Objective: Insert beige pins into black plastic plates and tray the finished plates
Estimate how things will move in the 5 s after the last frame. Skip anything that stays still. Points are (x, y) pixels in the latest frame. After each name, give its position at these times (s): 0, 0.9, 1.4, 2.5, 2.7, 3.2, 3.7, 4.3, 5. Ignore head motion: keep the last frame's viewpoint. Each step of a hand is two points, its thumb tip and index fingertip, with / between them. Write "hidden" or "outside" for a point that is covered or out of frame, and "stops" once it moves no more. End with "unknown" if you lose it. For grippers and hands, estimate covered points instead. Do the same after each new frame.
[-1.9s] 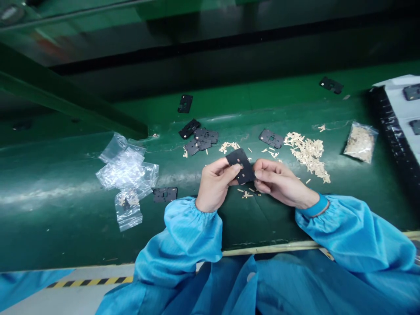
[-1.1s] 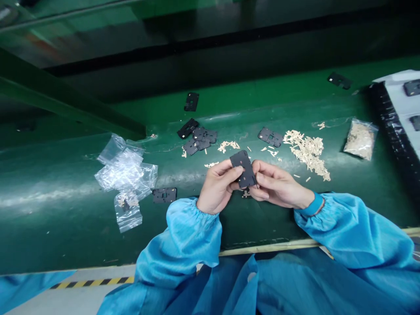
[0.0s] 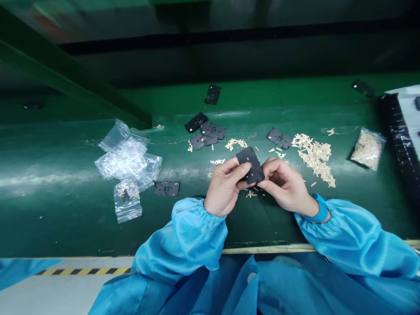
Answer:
black plastic plate: (250, 165) (253, 162) (242, 162) (308, 80) stops
black plastic plate: (213, 94) (213, 94) (213, 94) (213, 94) (213, 94) (244, 87) (252, 72) (261, 178) (221, 183)
left hand: (254, 164)/(252, 163) (250, 162)/(247, 160) (246, 159)/(245, 159) (239, 154)/(245, 153) (238, 153)/(244, 153) (242, 155)/(248, 156) (241, 154)/(246, 155) (238, 152)/(246, 151) (240, 152)/(234, 154)
right hand: (259, 183)/(263, 181) (264, 169)/(264, 175) (256, 174)/(260, 173) (271, 114)/(270, 118) (247, 108)/(245, 98) (244, 100)/(244, 90) (260, 70)/(257, 82) (262, 144)/(263, 157) (277, 176)/(278, 176)

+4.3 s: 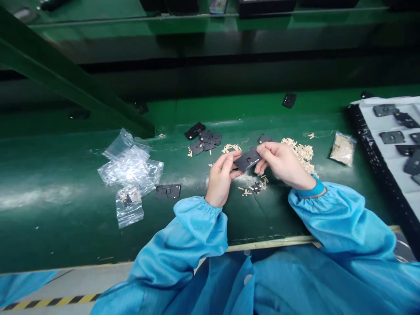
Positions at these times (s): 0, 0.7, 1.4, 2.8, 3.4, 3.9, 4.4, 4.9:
black plastic plate: (248, 160) (224, 165) (224, 164) (225, 161) (228, 161) stops
left hand: (233, 154)/(240, 153) (235, 153)/(229, 156) (243, 161)/(237, 159) (249, 166)/(240, 164) (244, 168)/(240, 160) (244, 168)/(240, 158) stops
right hand: (253, 146)/(255, 158) (269, 175)/(269, 175) (264, 184)/(267, 187) (254, 168)/(245, 164) (248, 172)/(251, 173) (249, 172)/(252, 172) (250, 172)/(253, 172) (253, 175)/(252, 174)

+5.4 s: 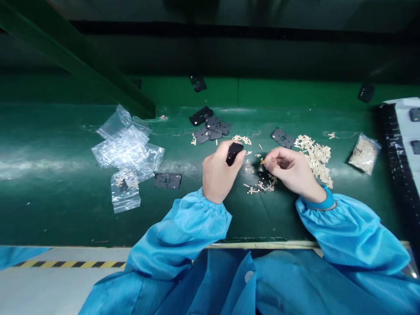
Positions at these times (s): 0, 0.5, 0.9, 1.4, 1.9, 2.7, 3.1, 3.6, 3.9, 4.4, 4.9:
black plastic plate: (234, 153) (242, 158) (243, 157) (245, 158) (248, 164) (243, 153) (249, 152) (249, 156) stops
left hand: (241, 153)/(239, 145) (254, 164)/(252, 153) (254, 165)/(252, 152) (256, 165)/(253, 148) (263, 176)/(256, 155) (249, 151)/(250, 149) (256, 158)/(252, 154) (255, 159)/(252, 162) stops
right hand: (264, 164)/(265, 166) (264, 165)/(265, 160) (260, 168)/(257, 167) (281, 147)/(279, 151) (264, 171)/(267, 181) (264, 166)/(269, 167) (262, 168)/(267, 170) stops

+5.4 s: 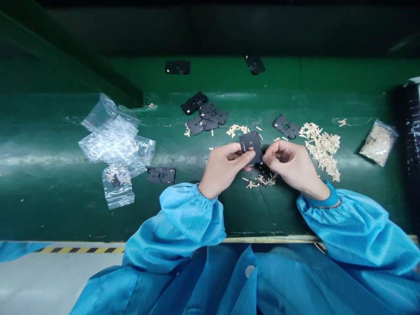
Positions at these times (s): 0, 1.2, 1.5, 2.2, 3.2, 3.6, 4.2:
right hand: (262, 160)/(266, 161) (264, 154)/(265, 158) (263, 158)/(266, 165) (265, 168)/(269, 164) (273, 148)/(266, 161) (267, 152)/(264, 160) (261, 162)/(259, 157)

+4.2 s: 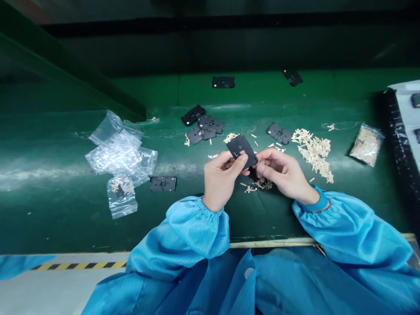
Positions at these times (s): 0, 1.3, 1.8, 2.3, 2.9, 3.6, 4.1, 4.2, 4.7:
black plastic plate: (242, 152) (241, 160) (244, 163) (243, 162) stops
left hand: (249, 155)/(247, 153) (251, 158)/(238, 161) (253, 163)/(235, 170) (255, 161)/(242, 161) (252, 160)/(242, 157) (254, 160)/(242, 159) (255, 160)/(241, 161) (254, 159)/(241, 161) (251, 158)/(241, 156)
right hand: (256, 168)/(254, 163) (263, 160)/(263, 162) (260, 162)/(263, 166) (269, 160)/(265, 165) (266, 164)/(265, 164) (264, 167)/(262, 168) (266, 166)/(262, 169) (264, 168)/(259, 169) (261, 167)/(258, 151)

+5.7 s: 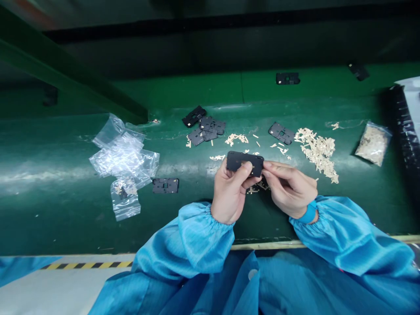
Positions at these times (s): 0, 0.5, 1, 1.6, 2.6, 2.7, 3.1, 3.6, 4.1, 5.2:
black plastic plate: (245, 164) (242, 164) (241, 164) (245, 162) (284, 79) stops
black plastic plate: (287, 78) (287, 78) (287, 78) (287, 78) (287, 78) (364, 41) (357, 67) (265, 175) (238, 157) (250, 165)
left hand: (253, 162)/(245, 161) (251, 162)/(244, 160) (251, 161)/(242, 159) (252, 161)/(244, 159) (247, 153)/(246, 153) (248, 154)/(247, 154) (248, 154)/(246, 155) (260, 162)/(259, 151) (240, 150)/(234, 148) (264, 174)/(254, 161)
right hand: (262, 173)/(263, 166) (260, 173)/(264, 163) (262, 173)/(266, 164) (258, 170)/(260, 157) (291, 76)/(290, 71) (309, 77)/(309, 66) (318, 80)/(325, 76) (262, 170)/(259, 170) (261, 173)/(261, 174) (265, 169)/(266, 164)

